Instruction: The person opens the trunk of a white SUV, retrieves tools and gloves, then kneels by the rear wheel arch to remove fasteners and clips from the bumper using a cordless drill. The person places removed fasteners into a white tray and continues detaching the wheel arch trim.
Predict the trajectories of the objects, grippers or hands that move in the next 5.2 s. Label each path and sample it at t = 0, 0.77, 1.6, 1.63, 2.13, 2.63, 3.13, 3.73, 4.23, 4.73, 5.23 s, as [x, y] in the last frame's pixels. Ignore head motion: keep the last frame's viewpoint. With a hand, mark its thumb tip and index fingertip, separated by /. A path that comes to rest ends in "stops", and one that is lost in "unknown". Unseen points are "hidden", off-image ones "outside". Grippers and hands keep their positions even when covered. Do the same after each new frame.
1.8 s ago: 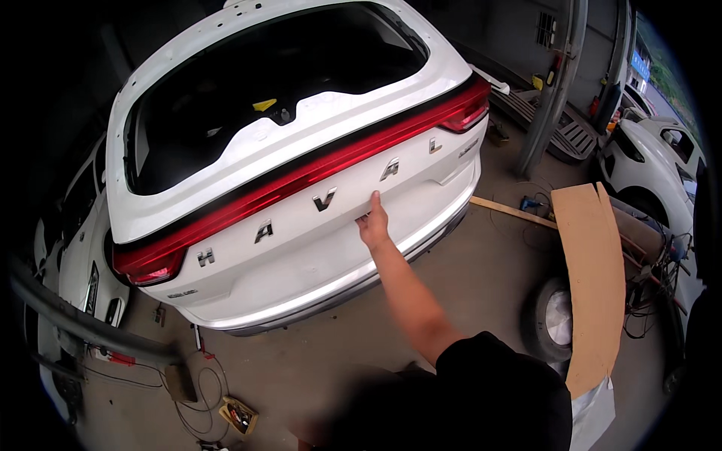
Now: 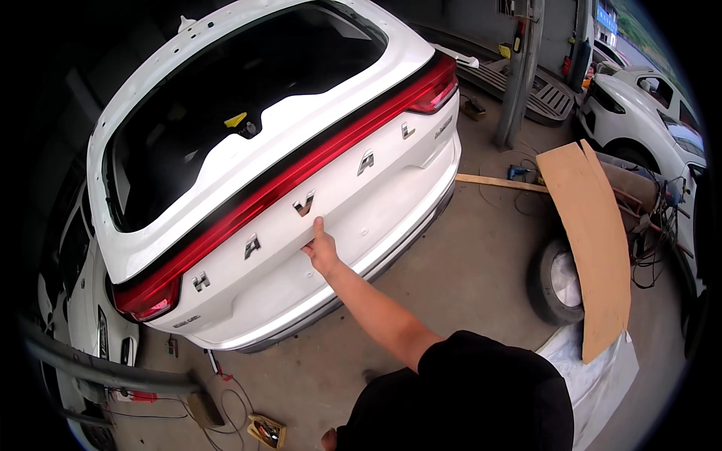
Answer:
white SUV tailgate: [291, 186] [280, 206] [305, 108] [305, 108] hidden hidden hidden hidden hidden hidden hidden
black-handled ratchet wrench: hidden hidden hidden hidden [270, 251] [263, 243] [301, 223] [321, 232] stops
left hand: [333, 422]/[338, 426] [322, 415]/[326, 418] [394, 430]/[391, 429] [396, 430]/[393, 430] [385, 420]/[389, 420] [294, 333]/[296, 333] [303, 283]/[307, 282] [320, 286]/[323, 285] [322, 283]/[325, 282] [329, 268]/[332, 267] [333, 245]/[335, 241]
right hand: [319, 219]/[303, 228] [346, 234]/[320, 237] [618, 272]/[597, 254] [612, 272]/[590, 254] [346, 246]/[342, 242] [275, 248]/[273, 245] [323, 237]/[327, 229] [343, 245]/[343, 235] [342, 244]/[343, 236] [339, 243]/[342, 239] [335, 244]/[341, 241]

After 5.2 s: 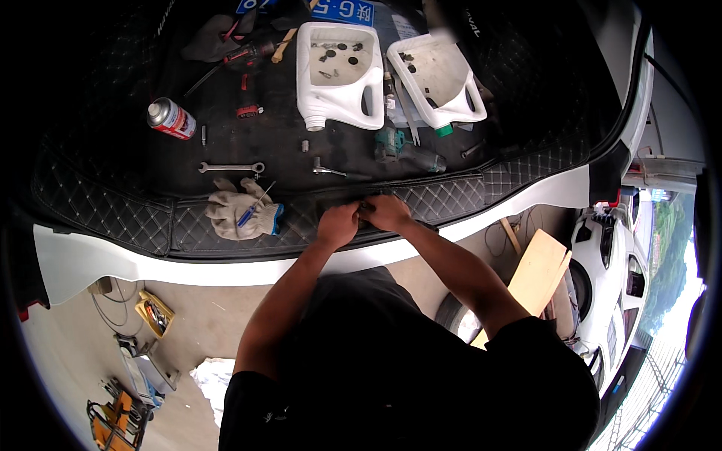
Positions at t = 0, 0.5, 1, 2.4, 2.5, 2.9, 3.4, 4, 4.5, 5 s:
black-handled ratchet wrench: [367, 210] [401, 221] [393, 216] [398, 212] [389, 216] [381, 221] [380, 224] [377, 227] [374, 232] [380, 225]
left hand: [355, 216]/[359, 208] [354, 217]/[360, 210] [360, 220]/[360, 207] [357, 210]/[360, 195] [350, 215]/[352, 200] [344, 220]/[345, 207] stops
right hand: [358, 215]/[365, 207] [358, 215]/[364, 211] [388, 224]/[394, 224] [403, 220]/[406, 224] [395, 223]/[400, 227] [386, 227]/[390, 231] [384, 230]/[390, 240] [381, 239]/[383, 247] [376, 243]/[378, 251] [384, 235]/[388, 244]

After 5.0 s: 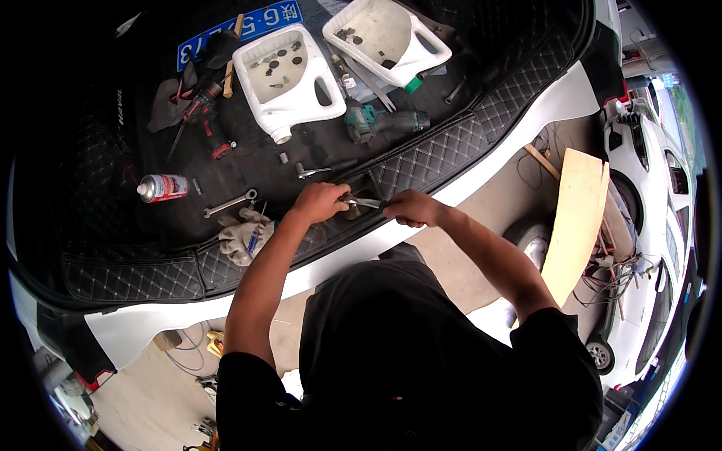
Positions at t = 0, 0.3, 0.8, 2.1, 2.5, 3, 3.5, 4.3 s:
black-handled ratchet wrench: [376, 204] [350, 190] [234, 167] stops
small blue screwdriver: [253, 242] [253, 242] [253, 242] [291, 188] [302, 244] [335, 236] [424, 214] [396, 308]
pair of grey work gloves with blue cuffs: [246, 238] [246, 238] [246, 238] [230, 251] [279, 227] [309, 210] [406, 197] [360, 255]
left hand: [344, 208]/[345, 193] [315, 205]/[305, 186] [267, 271]/[248, 263] [237, 274]/[233, 267] [292, 255]/[290, 245] [321, 246]/[318, 223] [412, 250]/[411, 231] [354, 272]/[338, 255]
right hand: [386, 212]/[394, 219] [367, 199]/[377, 203] [256, 173]/[254, 160] [283, 197]/[288, 199] [295, 250]/[305, 237] [319, 243]/[325, 227] [398, 212]/[405, 203] [378, 293]/[380, 282]

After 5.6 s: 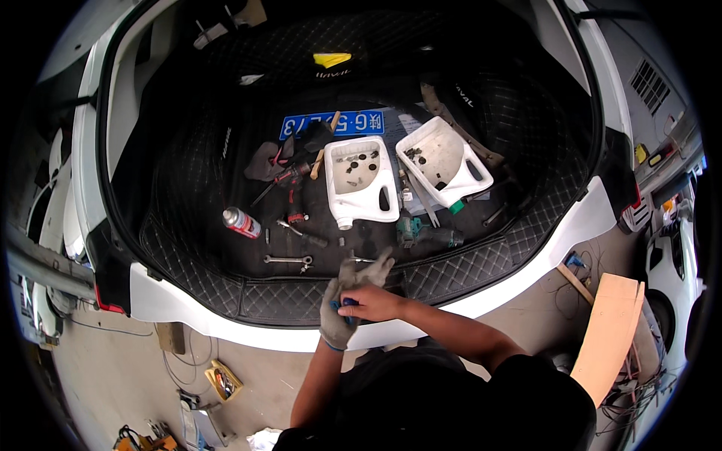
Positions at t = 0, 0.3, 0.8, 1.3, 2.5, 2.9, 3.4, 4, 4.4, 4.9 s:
left hand: [331, 284]/[349, 277] [368, 286]/[380, 273] [370, 306]/[364, 294] [344, 276]/[355, 263] [415, 273]/[401, 281] [404, 261]/[393, 264] [304, 275]/[302, 275] [270, 256]/[262, 262] [289, 246]/[277, 248] [301, 208]/[282, 209]
right hand: [341, 307]/[347, 302] [377, 270]/[383, 272] [391, 259]/[398, 258] [369, 308]/[375, 298] [373, 248]/[366, 239] [386, 220]/[386, 215] [432, 205]/[440, 193] [425, 184]/[427, 176] [335, 173]/[334, 172] [357, 218]/[364, 221]

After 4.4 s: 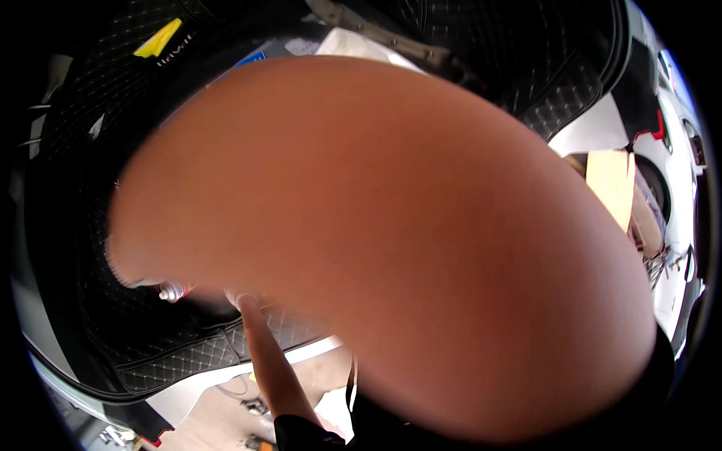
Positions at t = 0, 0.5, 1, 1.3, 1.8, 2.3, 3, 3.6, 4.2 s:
red and black cordless drill: [198, 203] [198, 203] [352, 196] [499, 170] [548, 225] [603, 264] [645, 156] [590, 40] [500, 27]
white cut-out jug tray with green cap: [361, 47] [361, 47] [361, 47] [361, 47] [402, 117] [529, 290] [594, 163] [547, 70] [514, 79]
left hand: [238, 266]/[230, 272] [225, 225]/[209, 234] [364, 258]/[364, 246] [370, 153]/[370, 169] [356, 167]/[347, 163] [458, 337]/[447, 316] [564, 180]/[555, 176] [532, 90]/[522, 87] [516, 102]/[507, 103]
right hand: [218, 220]/[219, 210] [281, 242]/[292, 234] [364, 219]/[337, 227] [484, 205]/[469, 183] [532, 253]/[524, 235] [589, 280]/[585, 266] [639, 163]/[635, 154] [589, 48]/[582, 42] [508, 36]/[503, 34]

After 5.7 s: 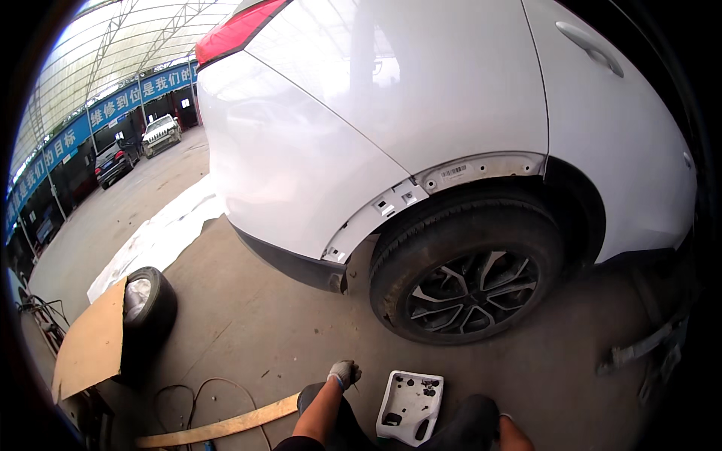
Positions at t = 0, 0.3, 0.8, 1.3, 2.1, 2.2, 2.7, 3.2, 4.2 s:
left hand: [352, 360]/[350, 363] [348, 361]/[346, 363] [356, 373]/[356, 377] [362, 380]/[364, 379] [359, 383]/[361, 381] stops
right hand: [487, 410]/[491, 412] [481, 413]/[485, 416] [481, 413]/[484, 416] [482, 418]/[483, 423] [485, 419]/[488, 422] [486, 421]/[489, 423] [490, 432]/[492, 434] [488, 424]/[490, 424] [483, 424]/[485, 425]

